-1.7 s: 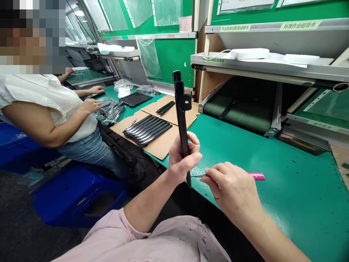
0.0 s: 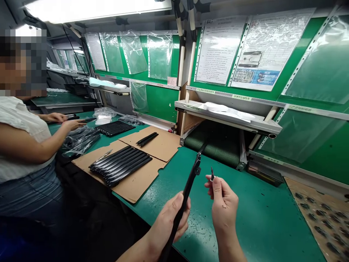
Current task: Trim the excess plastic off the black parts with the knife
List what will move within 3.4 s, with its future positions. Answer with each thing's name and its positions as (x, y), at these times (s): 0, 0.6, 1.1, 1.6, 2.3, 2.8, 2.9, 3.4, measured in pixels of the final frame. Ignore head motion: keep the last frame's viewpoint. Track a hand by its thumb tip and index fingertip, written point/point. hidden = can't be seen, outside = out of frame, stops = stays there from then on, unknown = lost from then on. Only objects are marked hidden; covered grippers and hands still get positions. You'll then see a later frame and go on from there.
pink-handled craft knife: (213, 183) (227, 186) (216, 202) (222, 207) (219, 208) (184, 222) (179, 215) (190, 217)
long black plastic part: (182, 206) (181, 203) (175, 213) (176, 218) (177, 227) (150, 174) (154, 172) (160, 180)
left hand: (184, 191)/(190, 208) (183, 210)/(181, 208) (174, 227)/(179, 223) (177, 232)/(187, 222) (179, 229)/(191, 228) (158, 171)/(160, 167) (158, 163)/(159, 162) (166, 169)/(168, 167)
right hand: (216, 179)/(206, 178) (229, 185)/(220, 179) (200, 199)/(200, 192) (205, 199)/(201, 187) (212, 189)/(207, 193) (179, 202)/(177, 213) (173, 210)/(170, 216) (164, 218)/(180, 223)

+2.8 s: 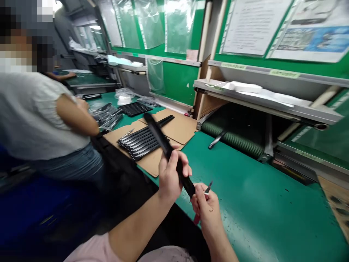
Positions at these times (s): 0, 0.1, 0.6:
pink-handled craft knife: (203, 203) (198, 196) (209, 200)
long black plastic part: (170, 154) (174, 153) (179, 161)
left hand: (179, 153)/(181, 149) (178, 145)/(179, 144) (184, 152)/(187, 150)
right hand: (199, 184)/(195, 194) (192, 191)/(189, 195) (184, 197)/(198, 202)

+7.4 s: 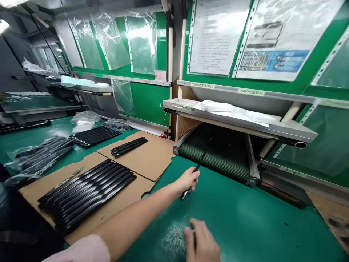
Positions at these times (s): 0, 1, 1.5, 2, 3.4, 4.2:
long black plastic part: (193, 179) outside outside outside outside outside
left hand: (198, 172)/(200, 172) outside outside outside outside outside

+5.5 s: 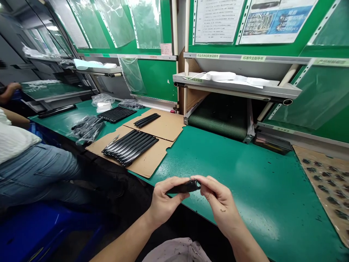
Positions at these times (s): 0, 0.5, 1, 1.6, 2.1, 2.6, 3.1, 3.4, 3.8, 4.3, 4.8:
pink-handled craft knife: (210, 192) (206, 189) (226, 194) (230, 190) (201, 191) (197, 197) (200, 201) (199, 203) (199, 194) (202, 199) (204, 203)
long black plastic part: (177, 188) (170, 176) (177, 180) (202, 163) (176, 163) (175, 167) (174, 167) (174, 167) (175, 167) (174, 167) (169, 163)
left hand: (188, 194)/(190, 182) (177, 177)/(181, 172) (184, 184)/(188, 175) (188, 164)/(192, 162) (181, 151)/(181, 152) (184, 163)/(181, 156) (184, 163)/(181, 155) (182, 161)/(180, 154) (179, 157)/(183, 153) (178, 156)/(181, 153) (171, 150)/(176, 162)
right hand: (201, 185)/(192, 178) (200, 185)/(192, 172) (209, 177)/(201, 169) (213, 175)/(215, 167) (194, 186)/(189, 188) (171, 211)/(185, 201) (174, 208)/(190, 208) (172, 210)/(190, 214) (174, 207)/(189, 201) (174, 208)/(192, 207) (192, 196)/(186, 194)

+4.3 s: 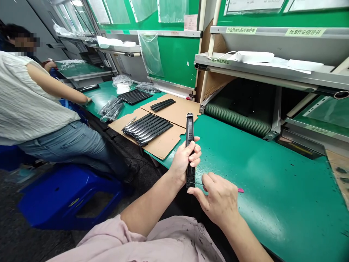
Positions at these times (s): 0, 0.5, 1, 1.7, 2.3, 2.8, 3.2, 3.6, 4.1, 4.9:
pink-handled craft knife: (218, 187) (219, 191) (220, 185) (199, 211) (213, 191) (213, 196) (217, 188) (240, 189) (224, 193) (222, 178)
long black plastic part: (190, 151) (186, 147) (194, 153) (192, 151) (196, 152) (205, 159) (203, 164) (204, 168) (196, 153) (190, 151)
left hand: (195, 142)/(199, 139) (189, 134)/(194, 147) (198, 142)/(198, 157) (197, 142)/(197, 156) (195, 139)/(209, 141) (210, 149)/(219, 153) (203, 144)/(215, 148) (205, 148)/(215, 152) (201, 139)/(204, 146) (200, 147)/(195, 156)
right hand: (189, 190)/(205, 192) (208, 182)/(200, 179) (207, 181)/(206, 175) (193, 198)/(200, 219) (205, 186)/(210, 198) (203, 194)/(212, 209) (212, 189)/(209, 187) (220, 188)/(218, 190) (215, 190)/(211, 183) (206, 171)/(210, 183)

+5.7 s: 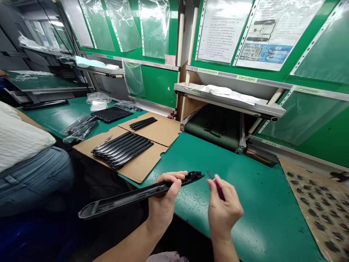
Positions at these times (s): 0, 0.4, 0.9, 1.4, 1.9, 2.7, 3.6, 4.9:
pink-handled craft knife: (218, 188) outside outside (200, 216) (203, 205) (220, 166) (207, 198) (217, 198)
long black plastic part: (150, 193) (164, 163) (186, 182) (181, 189) (180, 185) (188, 193) (179, 181) (175, 223)
left hand: (178, 180)/(178, 184) (171, 163)/(174, 164) (185, 167)/(193, 175) (180, 170)/(186, 181) (180, 164)/(186, 177) (191, 175)/(195, 191) (183, 179)/(182, 187) (190, 205)/(191, 203)
right hand: (214, 181)/(217, 176) (206, 233)/(198, 237) (218, 259)/outside (175, 222)/(189, 222) (199, 200)/(193, 193) (215, 160)/(214, 157) (192, 217)/(207, 205) (192, 188)/(204, 193)

